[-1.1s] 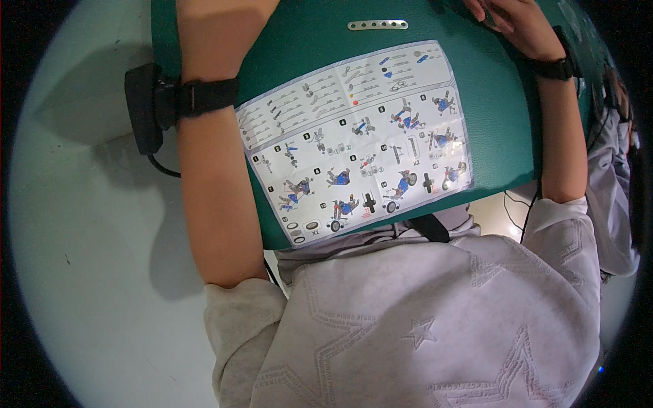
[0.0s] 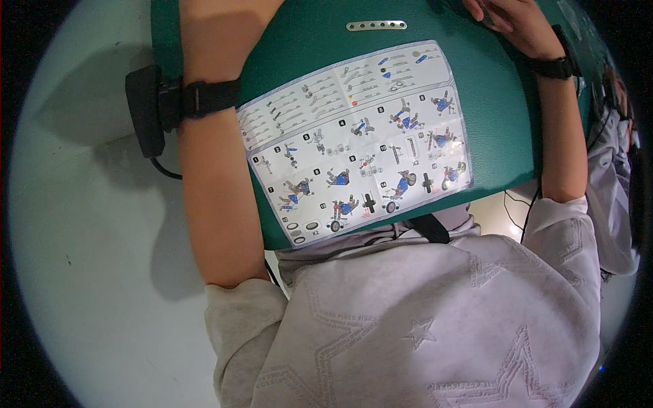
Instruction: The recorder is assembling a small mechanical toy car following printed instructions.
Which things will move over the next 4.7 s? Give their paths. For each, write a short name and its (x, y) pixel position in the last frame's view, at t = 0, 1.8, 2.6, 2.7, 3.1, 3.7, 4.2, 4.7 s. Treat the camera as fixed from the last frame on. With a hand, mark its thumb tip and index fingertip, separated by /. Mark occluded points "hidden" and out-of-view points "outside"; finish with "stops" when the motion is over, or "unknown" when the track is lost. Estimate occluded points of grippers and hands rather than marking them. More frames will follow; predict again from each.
blue and metal toy chassis: hidden hidden hidden hidden hidden outside (283, 25) (290, 22)
perforated metal strip with a bolt through its end: hidden hidden (483, 14) (483, 16) (485, 12) (472, 17) (470, 26) (467, 34)
left hand: outside outside outside outside outside outside (294, 13)/(281, 4) outside

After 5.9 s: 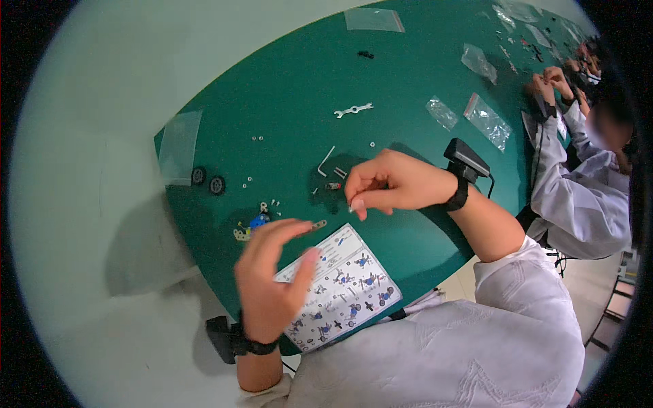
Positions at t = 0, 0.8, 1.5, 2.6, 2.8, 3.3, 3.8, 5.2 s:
perforated metal strip with a bolt through its end: (351, 209) (343, 253) (321, 244) (320, 243) (336, 245) (325, 239) (321, 234) hidden
short silver screw: (315, 191) (315, 191) (315, 191) (315, 191) (318, 199) (319, 201) (320, 230) hidden
left hand: (308, 250)/(295, 226) (342, 261)/(338, 251) (315, 253)/(316, 236) (310, 248)/(312, 238) (328, 258)/(329, 245) (318, 248)/(318, 236) (309, 240)/(311, 229) (263, 228)/(260, 223)
right hand: (357, 207)/(357, 208) (353, 256)/(355, 253) (358, 252)/(360, 245) (341, 198)/(333, 189) (337, 200)/(330, 193) (338, 204)/(315, 196) (330, 225)/(320, 219) (344, 198)/(337, 196)

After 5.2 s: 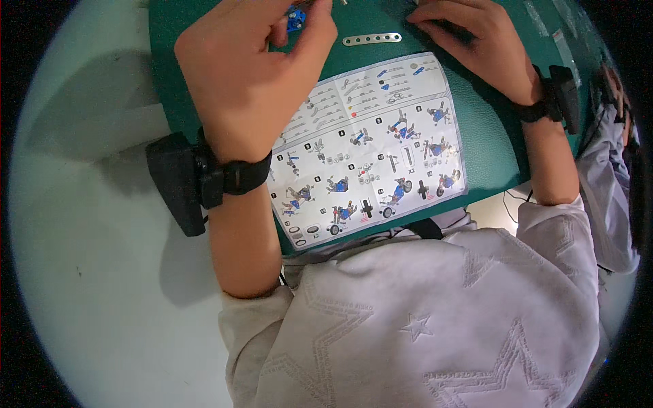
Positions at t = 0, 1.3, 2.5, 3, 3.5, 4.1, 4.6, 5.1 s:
perforated metal strip with a bolt through its end: hidden hidden hidden hidden hidden outside (344, 31) (344, 31)
left hand: (305, 6)/outside outside outside outside outside (286, 3)/outside (310, 33)/outside (278, 42)/(275, 5)
right hand: (430, 28)/(424, 19) (438, 24)/(441, 17) (439, 21)/(452, 16) (436, 26)/(448, 20) (431, 29)/(435, 21) (428, 20)/(429, 10) (435, 33)/(431, 20) (438, 35)/(436, 20)

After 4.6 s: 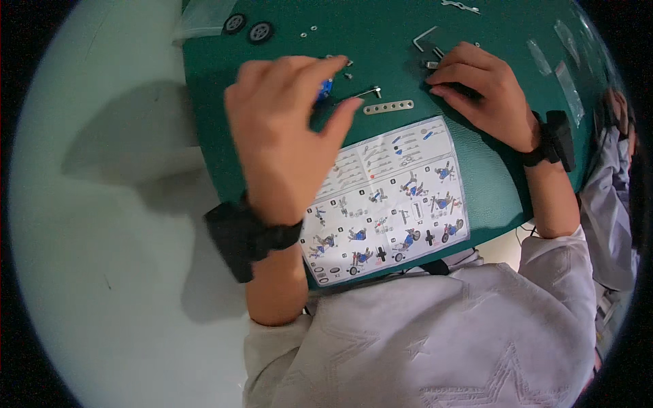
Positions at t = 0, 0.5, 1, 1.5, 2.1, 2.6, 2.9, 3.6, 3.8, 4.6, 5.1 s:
blue and metal toy chassis: (323, 90) (314, 84) (348, 93) (340, 97) (367, 99) (382, 103) (382, 107) (374, 133) (394, 139) (396, 150) (396, 150)
perforated metal strip with a bolt through its end: (359, 95) (359, 95) (359, 95) hidden hidden (419, 76) (431, 88) (454, 114) (451, 129) (442, 134) (442, 133)
left hand: (336, 99)/(342, 67) (310, 101)/(308, 68) (338, 110)/(339, 73) (318, 113)/(312, 71) (351, 114)/(334, 69) (378, 125)/(389, 70) (388, 132)/(390, 80) (393, 151)/(381, 103) (405, 154)/(398, 108) (407, 165)/(400, 114) (406, 166)/(401, 114)
right hand: (443, 92)/(439, 80) (446, 94)/(443, 80) (444, 100)/(444, 88) (407, 109)/(385, 90) (414, 101)/(406, 80) (453, 97)/(448, 95) (467, 100)/(460, 96) (463, 125)/(461, 112) (463, 139)/(466, 128) (451, 143)/(459, 129) (452, 144)/(461, 127)

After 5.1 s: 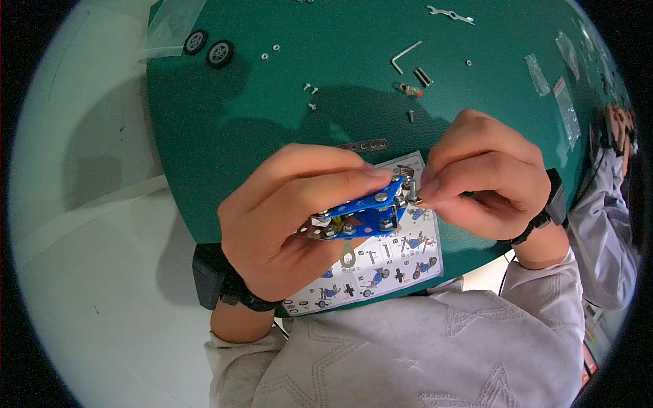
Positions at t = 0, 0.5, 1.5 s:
perforated metal strip with a bolt through its end: (413, 193) (413, 195) (425, 207)
right hand: (424, 203)/(435, 190) (423, 205)/(432, 191) (428, 217)/(440, 207)

